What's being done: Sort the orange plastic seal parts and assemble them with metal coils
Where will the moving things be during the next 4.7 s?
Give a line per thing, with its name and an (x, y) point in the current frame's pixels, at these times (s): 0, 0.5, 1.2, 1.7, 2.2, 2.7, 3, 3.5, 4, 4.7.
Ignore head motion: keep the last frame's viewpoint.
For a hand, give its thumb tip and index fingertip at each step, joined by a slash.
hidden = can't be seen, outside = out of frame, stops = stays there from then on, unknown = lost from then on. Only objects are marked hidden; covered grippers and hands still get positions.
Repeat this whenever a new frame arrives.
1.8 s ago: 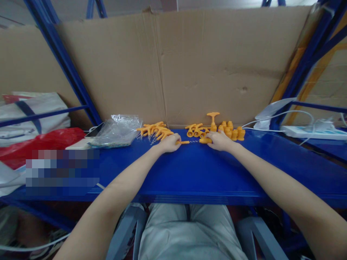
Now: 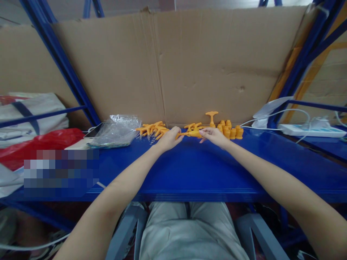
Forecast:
right hand: (196, 131)/(198, 134) (196, 129)/(200, 135) (200, 125)/(201, 139) (199, 125)/(199, 139) (197, 125)/(199, 137) (197, 134)/(198, 131) (196, 130)/(200, 133) (198, 136)/(196, 128) (196, 132)/(197, 132) (198, 128)/(202, 138)

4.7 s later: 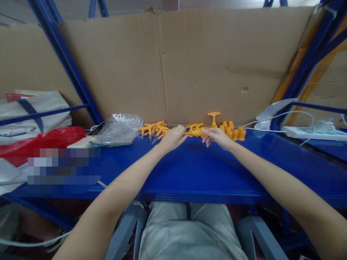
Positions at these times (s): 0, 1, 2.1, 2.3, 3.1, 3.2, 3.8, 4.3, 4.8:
orange plastic sleeve: (198, 133) (208, 130) (209, 132) (209, 132) (209, 132) (209, 132) hidden hidden hidden
orange T-handle with metal coil: hidden (168, 136) (174, 135) (179, 141) (184, 151) (183, 151) (182, 140) (182, 136) (184, 135)
orange plastic sleeve: hidden hidden (218, 138) (219, 137) (218, 138) (218, 139) (210, 136) (206, 134) (200, 135)
left hand: (186, 135)/(184, 135) (166, 139)/(174, 135) (176, 133)/(178, 132) (180, 137)/(181, 137) (186, 153)/(183, 147) (182, 156)/(181, 147) (177, 142)/(178, 140) (178, 138)/(178, 136) (181, 137)/(183, 136)
right hand: (200, 128)/(204, 138) (207, 130)/(207, 126) (213, 128)/(211, 123) (217, 128)/(216, 128) (215, 136)/(215, 133) (215, 137)/(215, 136) (209, 139)/(205, 136) (206, 138)/(203, 132) (199, 137)/(194, 132)

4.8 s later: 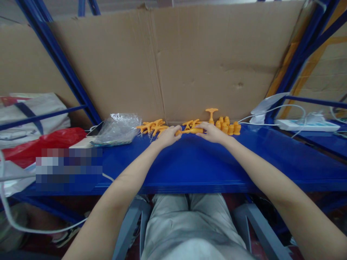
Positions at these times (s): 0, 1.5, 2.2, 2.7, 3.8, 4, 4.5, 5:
right hand: (196, 133)/(192, 128) (194, 133)/(196, 131) (195, 133)/(197, 128) (197, 133)/(196, 123) (194, 131)/(196, 126) (194, 128)/(197, 128) (194, 134)/(195, 126) (194, 125)/(199, 134)

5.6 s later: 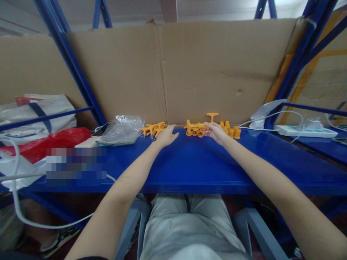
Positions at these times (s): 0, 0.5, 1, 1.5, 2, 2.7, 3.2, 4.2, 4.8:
orange T-handle with metal coil: (190, 126) (195, 123) (190, 124) (183, 123) (184, 127) stops
orange plastic sleeve: (201, 127) (205, 125) (196, 127) (189, 129) (182, 130) stops
orange T-handle with metal coil: hidden (170, 136) (170, 136) (170, 136) (171, 136) (171, 136) (172, 138) (175, 140) (177, 141)
orange plastic sleeve: hidden hidden (218, 131) (218, 131) (218, 131) (218, 131) (218, 131) (218, 131) (207, 128)
left hand: (178, 133)/(176, 126) (172, 140)/(171, 134) (172, 139)/(171, 135) (172, 139)/(172, 136) (169, 137)/(172, 137) (167, 136)/(172, 135) (171, 138)/(176, 138) (173, 141)/(179, 137) (174, 142)/(180, 141)
right hand: (203, 123)/(206, 125) (199, 126)/(203, 122) (191, 130)/(191, 125) (183, 128)/(184, 123) (182, 131)/(181, 128) (186, 133)/(181, 128) (185, 132)/(180, 129) (209, 125)/(206, 120) (212, 125)/(211, 123)

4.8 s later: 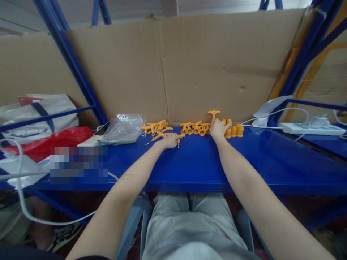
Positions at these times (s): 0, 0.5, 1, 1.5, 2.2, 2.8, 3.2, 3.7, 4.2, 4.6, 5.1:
orange T-handle with metal coil: (178, 139) (178, 140) (178, 139) (178, 139) (181, 139) (181, 137) (181, 136) (181, 136) (179, 133) stops
orange plastic sleeve: (208, 127) (198, 124) (189, 136) (194, 135) (201, 135) (199, 135) (200, 134) (194, 135) (193, 130) stops
left hand: (175, 140)/(181, 139) (176, 140)/(181, 139) (176, 141)/(181, 139) (175, 140)/(181, 139) (176, 141)/(177, 140) (177, 139)/(177, 137) (178, 138)/(178, 136) (178, 138)/(178, 135) (177, 135)/(177, 132) (177, 135)/(177, 132) (180, 134)/(177, 129)
right hand: (214, 124)/(213, 121) (197, 121)/(195, 118) (188, 133)/(188, 133) (191, 138)/(190, 137) (195, 142)/(200, 142) (199, 138)/(198, 134) (201, 136)/(201, 133) (195, 137)/(191, 131) (193, 131)/(192, 127) (192, 131)/(190, 126) (193, 126)/(195, 130)

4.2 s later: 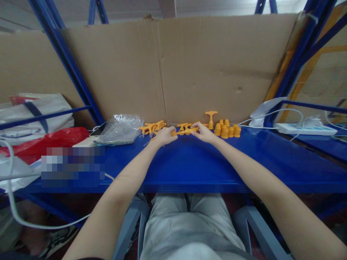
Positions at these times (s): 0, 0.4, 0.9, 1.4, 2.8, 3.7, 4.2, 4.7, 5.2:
right hand: (190, 131)/(189, 127) (190, 132)/(188, 127) (191, 126)/(193, 130) (192, 124)/(194, 135) (193, 124)/(195, 134) (192, 124)/(194, 135) (191, 128)/(193, 134) (190, 125)/(192, 133) (190, 130)/(190, 130)

